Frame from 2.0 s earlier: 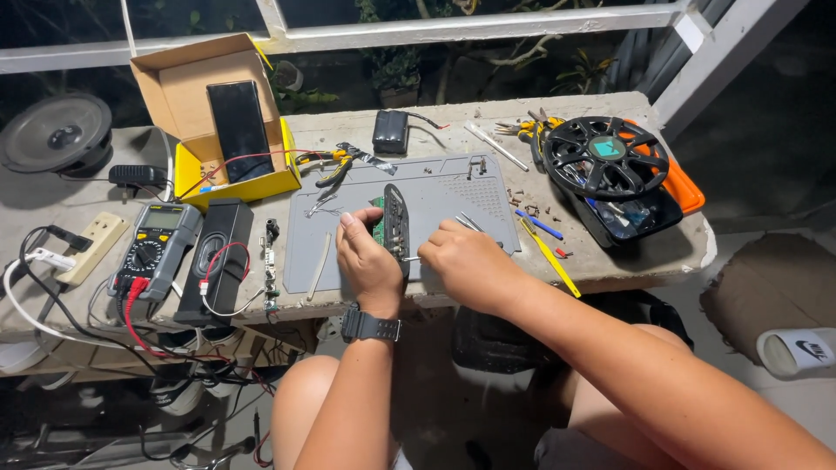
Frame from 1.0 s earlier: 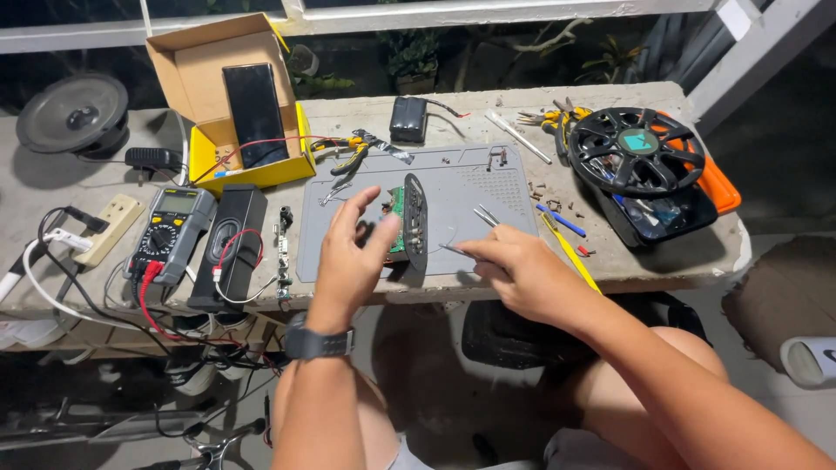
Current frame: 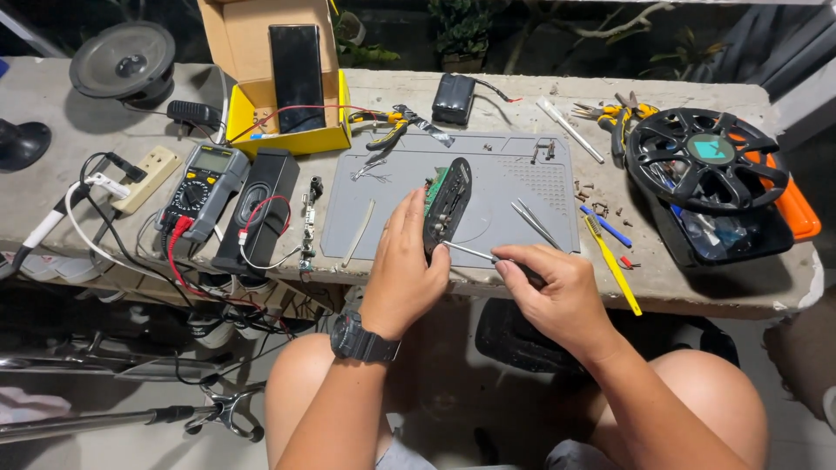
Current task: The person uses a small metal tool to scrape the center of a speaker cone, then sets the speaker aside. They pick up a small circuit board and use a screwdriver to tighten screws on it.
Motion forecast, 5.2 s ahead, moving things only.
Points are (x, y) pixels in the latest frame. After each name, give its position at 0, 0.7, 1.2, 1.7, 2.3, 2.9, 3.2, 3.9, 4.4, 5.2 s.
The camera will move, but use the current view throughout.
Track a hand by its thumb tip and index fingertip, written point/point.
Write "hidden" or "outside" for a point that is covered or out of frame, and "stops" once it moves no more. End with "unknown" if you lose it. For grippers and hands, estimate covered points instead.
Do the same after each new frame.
black oval panel with green circuit board: (447, 205) (447, 206) (449, 205) (448, 205) (449, 204) (450, 202) (449, 207) (446, 205) (448, 207) (428, 204)
black-handled screwdriver: (496, 258) (497, 254) (495, 254) (495, 253) (490, 232) (471, 245) (502, 226) (566, 185) (519, 255) (504, 251)
left hand: (441, 249)/(424, 188) (440, 251)/(423, 191) (441, 249)/(424, 190) (441, 249)/(424, 190) (445, 251)/(425, 190) (440, 267)/(425, 191) (441, 265)/(425, 189) (454, 251)/(421, 180) (430, 190)/(426, 177) (401, 183)/(424, 171)
right hand: (506, 261)/(490, 252) (521, 233)/(509, 275) (509, 263)/(498, 252) (498, 264)/(489, 252) (474, 242)/(475, 234) (456, 242)/(453, 246) (498, 196)/(496, 192) (564, 201)/(559, 173) (520, 262)/(511, 246) (512, 257)/(505, 248)

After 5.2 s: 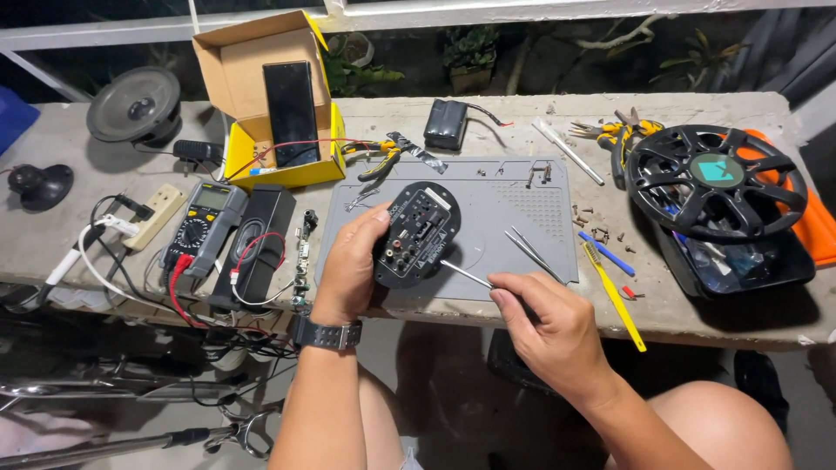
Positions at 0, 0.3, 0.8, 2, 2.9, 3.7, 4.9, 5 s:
black oval panel with green circuit board: (417, 235) (433, 243) (456, 242) (455, 252) (455, 249) (457, 248) stops
left hand: (387, 216)/(413, 201) (407, 221)/(435, 213) (424, 225)/(454, 223) (403, 241)/(454, 221) (403, 243)/(450, 218) (404, 241)/(451, 218) (452, 285)/(446, 233) (447, 284)/(444, 247)
right hand: (499, 293)/(492, 283) (489, 298)/(483, 286) (487, 296)/(481, 286) (498, 297)/(472, 281) (497, 286)/(497, 281) (503, 291)/(499, 262) (513, 284)/(503, 271) (509, 291)/(499, 274)

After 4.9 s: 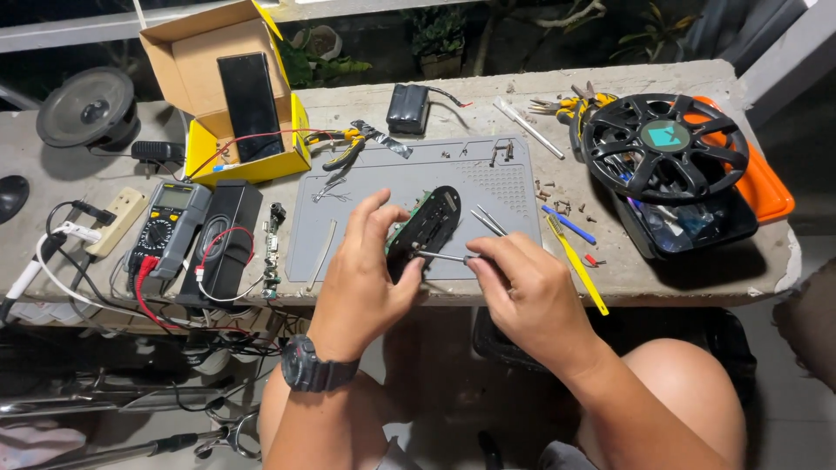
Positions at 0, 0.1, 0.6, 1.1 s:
black-handled screwdriver: (468, 258) (465, 263) (462, 267) (457, 272)
left hand: (419, 266)/(408, 214) (415, 265)/(407, 228) (409, 268)/(417, 257) (407, 259)/(408, 261)
right hand: (477, 259)/(467, 247) (473, 266)/(461, 250) (463, 276)/(453, 255) (469, 277)/(454, 264)

